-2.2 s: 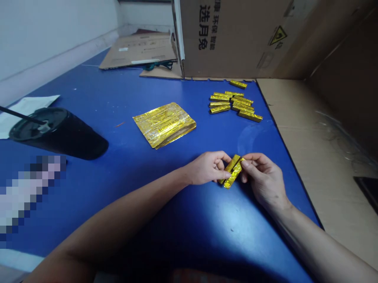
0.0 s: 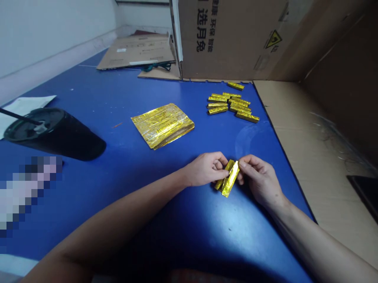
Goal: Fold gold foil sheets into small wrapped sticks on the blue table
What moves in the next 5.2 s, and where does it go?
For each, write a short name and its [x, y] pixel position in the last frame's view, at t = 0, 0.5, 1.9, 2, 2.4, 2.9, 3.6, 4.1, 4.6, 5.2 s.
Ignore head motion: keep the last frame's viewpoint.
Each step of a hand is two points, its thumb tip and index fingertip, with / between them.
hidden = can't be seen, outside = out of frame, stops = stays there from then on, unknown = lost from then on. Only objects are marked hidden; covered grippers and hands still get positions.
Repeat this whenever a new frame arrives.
folded gold foil stick: [229, 178] [229, 174] [232, 175] [232, 175] [233, 174] [234, 172] [234, 166] [235, 164] stops
left hand: [228, 174]/[228, 168] [223, 173]/[230, 166] [225, 175]/[236, 163] [225, 176]/[237, 163] [226, 175]/[238, 164] [226, 175]/[236, 158] [224, 177]/[233, 157] [226, 179]/[233, 157] [231, 182]/[240, 158] [236, 180]/[240, 160]
right hand: [239, 162]/[238, 167] [240, 160]/[241, 163] [237, 159]/[237, 157] [238, 159]/[237, 157] [238, 158]/[236, 157] [236, 164]/[234, 155] [235, 165]/[235, 148] [234, 164]/[234, 148] [237, 162]/[237, 149] [237, 163]/[237, 149]

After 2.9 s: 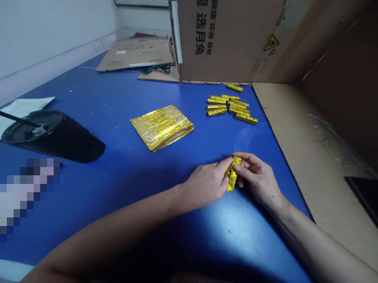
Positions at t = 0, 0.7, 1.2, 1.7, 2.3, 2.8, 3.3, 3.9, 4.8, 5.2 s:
folded gold foil stick: [233, 174] [233, 168] [234, 166] [236, 165] [236, 164] [233, 180] [227, 157] [224, 162] [225, 166] [222, 166]
left hand: [226, 177]/[235, 159] [224, 179]/[232, 159] [225, 180]/[232, 159] [231, 184]/[239, 160] [235, 181]/[239, 162] [229, 166]/[224, 168] [217, 148]/[215, 153] [216, 147]/[209, 156] [227, 161]/[228, 160] [223, 160]/[228, 162]
right hand: [235, 166]/[234, 156] [234, 167]/[234, 150] [233, 166]/[233, 149] [236, 164]/[236, 151] [236, 165]/[236, 151] [232, 181]/[224, 157] [234, 168]/[234, 165] [234, 171]/[234, 179] [236, 169]/[235, 172] [237, 168]/[235, 171]

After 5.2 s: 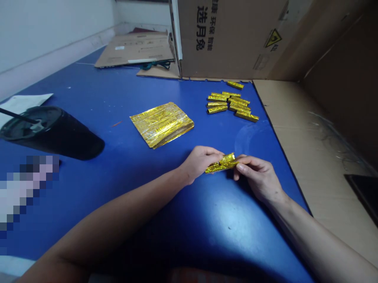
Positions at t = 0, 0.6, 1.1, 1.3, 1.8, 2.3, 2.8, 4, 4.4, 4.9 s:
folded gold foil stick: [222, 164] [226, 168] [226, 170] [229, 167] [230, 167] [231, 168] [232, 167] [229, 158] [229, 155] [226, 157]
left hand: [224, 157]/[229, 159] [228, 166]/[234, 163] [229, 165]/[234, 165] [228, 168]/[234, 165] [229, 169]/[237, 167] [224, 173]/[237, 172] [223, 177]/[239, 172] [226, 172]/[236, 157] [226, 171]/[235, 157] [225, 164]/[223, 143]
right hand: [237, 166]/[235, 168] [236, 163]/[237, 164] [233, 164]/[233, 163] [234, 162]/[234, 164] [239, 158]/[239, 163] [240, 159]/[241, 164] [241, 156]/[243, 160] [228, 173]/[234, 140] [230, 168]/[230, 144] [227, 172]/[228, 148]

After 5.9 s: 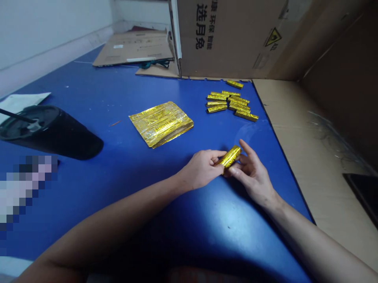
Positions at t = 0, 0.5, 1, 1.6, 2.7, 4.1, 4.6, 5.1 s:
folded gold foil stick: [230, 157] [233, 159] [236, 161] [232, 163] [228, 166] [227, 169] stops
left hand: [227, 169]/[235, 161] [229, 167]/[234, 160] [229, 164]/[231, 155] [228, 163]/[229, 159] [219, 164]/[228, 163] [225, 168]/[227, 163] [228, 164]/[230, 162] [225, 163]/[229, 162]
right hand: [230, 170]/[238, 141] [237, 161]/[244, 152] [238, 163]/[241, 156] [238, 163]/[234, 162] [236, 165]/[231, 163] [234, 170]/[229, 166] [235, 170]/[229, 166] [233, 171]/[226, 167]

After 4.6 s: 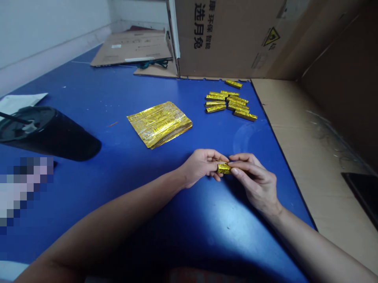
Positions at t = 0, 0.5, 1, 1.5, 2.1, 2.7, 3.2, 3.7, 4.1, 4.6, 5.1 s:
left hand: [227, 164]/[229, 162] [224, 163]/[228, 163] [225, 166]/[229, 162] [227, 169]/[231, 160] [221, 168]/[225, 168] [229, 168]/[226, 166] [231, 169]/[223, 169] [229, 168]/[228, 158] [226, 166]/[227, 168] [224, 159]/[223, 157] [225, 159]/[223, 159]
right hand: [234, 170]/[228, 166] [232, 171]/[225, 167] [235, 166]/[230, 164] [232, 168]/[225, 165] [234, 168]/[227, 167] [235, 166]/[231, 164] [234, 165]/[233, 165] [232, 167]/[229, 163] [230, 168]/[228, 168] [233, 165]/[232, 160] [233, 165]/[231, 158]

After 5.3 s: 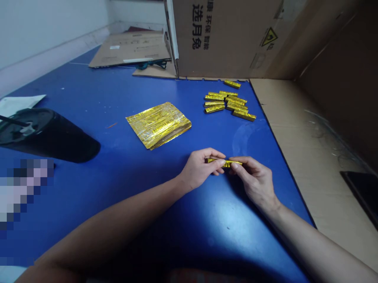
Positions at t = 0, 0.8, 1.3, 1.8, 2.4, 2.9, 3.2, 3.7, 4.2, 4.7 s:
folded gold foil stick: [225, 164] [224, 164] [231, 155] [228, 150] [230, 153] [226, 155] [227, 158] [227, 159] [228, 162] [227, 159]
left hand: [225, 162]/[224, 159] [223, 162]/[223, 161] [218, 150]/[214, 155] [217, 149]/[211, 156] [220, 150]/[213, 149] [220, 156]/[218, 150] [220, 159]/[219, 152] [222, 160]/[220, 153] [225, 161]/[223, 156] [225, 161]/[222, 150]
right hand: [233, 164]/[230, 160] [231, 166]/[229, 159] [238, 160]/[238, 153] [241, 157]/[244, 153] [239, 160]/[238, 160] [237, 161]/[242, 149] [234, 162]/[234, 157] [233, 164]/[231, 158] [231, 165]/[229, 160] [231, 165]/[230, 156]

